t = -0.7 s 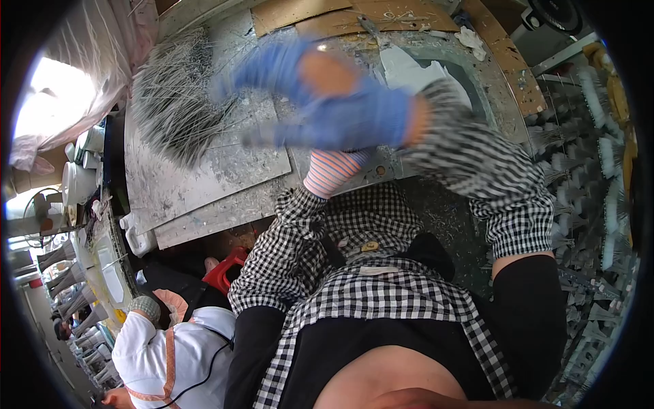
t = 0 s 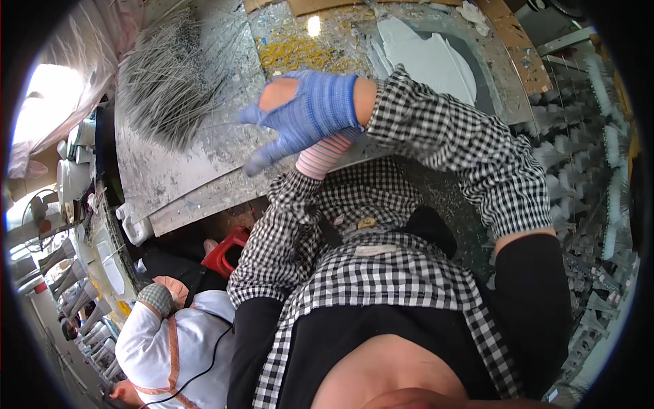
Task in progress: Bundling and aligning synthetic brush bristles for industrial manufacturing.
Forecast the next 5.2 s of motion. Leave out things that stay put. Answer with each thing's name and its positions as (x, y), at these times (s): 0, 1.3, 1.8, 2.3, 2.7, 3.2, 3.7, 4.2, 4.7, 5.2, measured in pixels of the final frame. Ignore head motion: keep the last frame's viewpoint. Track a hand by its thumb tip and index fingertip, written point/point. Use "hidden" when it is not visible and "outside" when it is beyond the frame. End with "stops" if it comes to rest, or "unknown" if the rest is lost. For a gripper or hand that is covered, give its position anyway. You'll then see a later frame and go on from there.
bundle of grey bristles: hidden (315, 129) (320, 124) (331, 117) (330, 112) (342, 114) (349, 102) hidden hidden hidden
left hand: (343, 136)/(336, 108) (347, 128)/(339, 123) (350, 120)/(340, 101) (356, 109)/(345, 94) (355, 110)/(346, 102) (370, 106)/(362, 91) (371, 99)/(359, 88) (393, 109)/(391, 82) (367, 116)/(372, 102) (461, 80)/(464, 72)
right hand: (247, 178)/(214, 146) (500, 97)/outside (350, 123)/(344, 109) (330, 133)/(324, 105) (324, 139)/(323, 103) (323, 148)/(316, 116) (316, 127)/(316, 105) (328, 129)/(321, 99) (316, 131)/(316, 105) (405, 96)/(426, 64)

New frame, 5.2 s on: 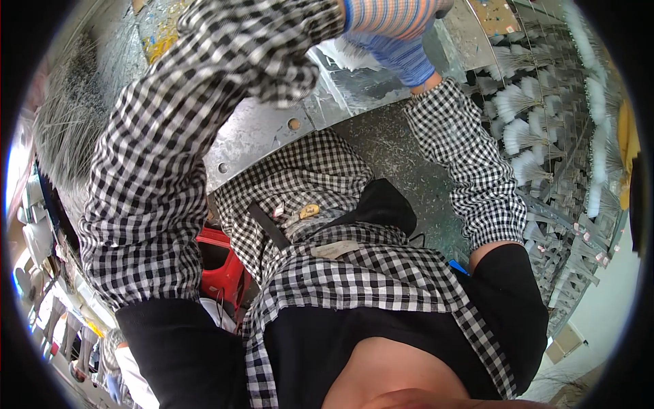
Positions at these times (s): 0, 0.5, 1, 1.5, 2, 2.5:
left hand: (402, 20)/(405, 9) (408, 13)/(413, 9) (398, 16)/(404, 9) (402, 21)/(406, 11) (396, 21)/(396, 15) (368, 56)/outside
right hand: (330, 51)/(350, 6) (344, 52)/(364, 13) (344, 48)/(364, 10) (345, 50)/(365, 12) (341, 44)/(360, 6) (292, 62)/(284, 14)

